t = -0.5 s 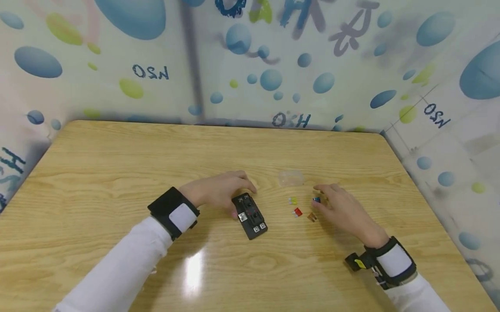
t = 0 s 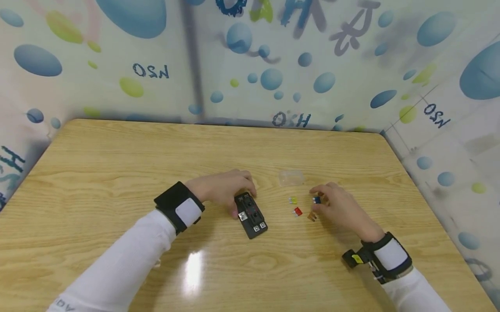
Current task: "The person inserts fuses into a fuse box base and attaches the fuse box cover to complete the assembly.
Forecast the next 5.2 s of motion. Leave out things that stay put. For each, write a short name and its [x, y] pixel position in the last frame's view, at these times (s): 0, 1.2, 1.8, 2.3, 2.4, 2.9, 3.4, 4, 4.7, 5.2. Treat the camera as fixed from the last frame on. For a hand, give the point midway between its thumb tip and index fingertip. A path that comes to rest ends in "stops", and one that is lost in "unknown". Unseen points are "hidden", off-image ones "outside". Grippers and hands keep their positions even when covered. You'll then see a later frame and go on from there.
blue blade fuse: [316, 200] [317, 199] [318, 199] [321, 190] [321, 189] [318, 178] [303, 162] [270, 172] [257, 188] hidden
right hand: [307, 200] [308, 201] [313, 201] [317, 190] [318, 187] [316, 179] [300, 163] [266, 174] [252, 187] [247, 199]

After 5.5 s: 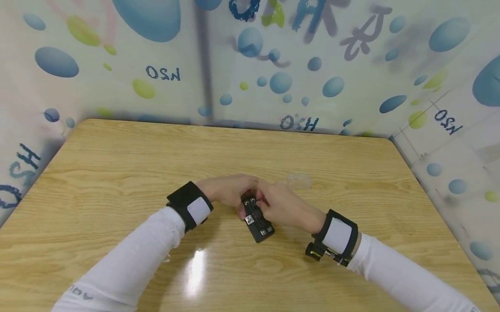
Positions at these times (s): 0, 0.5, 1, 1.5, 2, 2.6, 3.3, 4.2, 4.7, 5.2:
right hand: [254, 203] [252, 203] [252, 203] [255, 206] [256, 208] [258, 207] [252, 215] [255, 206] [263, 203] [288, 191]

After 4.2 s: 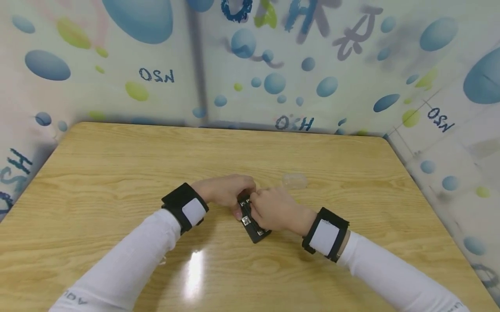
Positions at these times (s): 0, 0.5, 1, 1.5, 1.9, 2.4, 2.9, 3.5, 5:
right hand: [251, 207] [258, 203] [283, 191] [291, 200] [288, 208] [291, 208] [299, 216] [298, 211] [299, 206]

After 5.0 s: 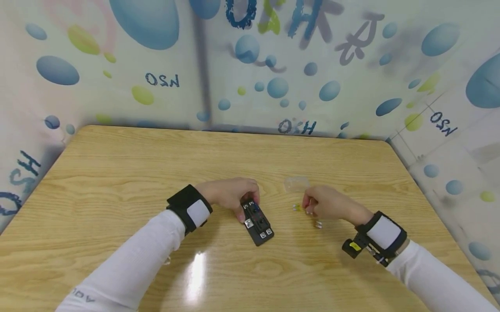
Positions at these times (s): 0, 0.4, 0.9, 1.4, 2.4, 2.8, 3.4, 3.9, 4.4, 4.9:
red blade fuse: [309, 211] [310, 210] [312, 206] [303, 196] [277, 201] [265, 206] [259, 210] [263, 216] [263, 215] hidden
right hand: [302, 209] [304, 210] [309, 206] [303, 197] [275, 200] [264, 205] [257, 211] [262, 218] stops

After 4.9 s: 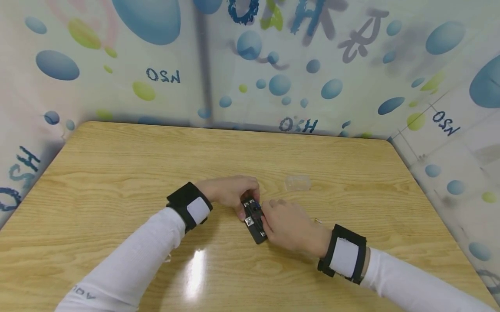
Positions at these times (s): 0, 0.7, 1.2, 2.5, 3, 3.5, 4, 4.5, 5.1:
right hand: [261, 218] [265, 222] [265, 222] [261, 218] [261, 216] [261, 222] [262, 221] [262, 216] [287, 200]

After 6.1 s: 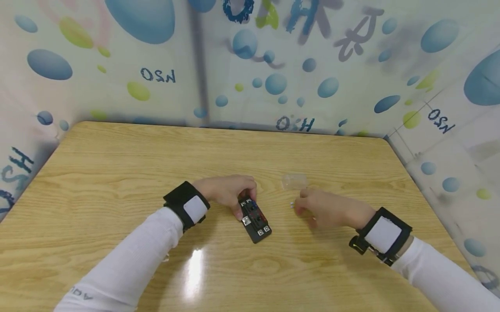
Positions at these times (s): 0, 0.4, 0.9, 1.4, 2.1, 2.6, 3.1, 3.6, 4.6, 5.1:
orange blade fuse: hidden hidden hidden hidden [312, 207] [301, 196] [294, 188] [278, 177] hidden hidden
right hand: [302, 221] [307, 221] [309, 221] [310, 220] [305, 213] [293, 203] [286, 192] [272, 181] [247, 201] [243, 203]

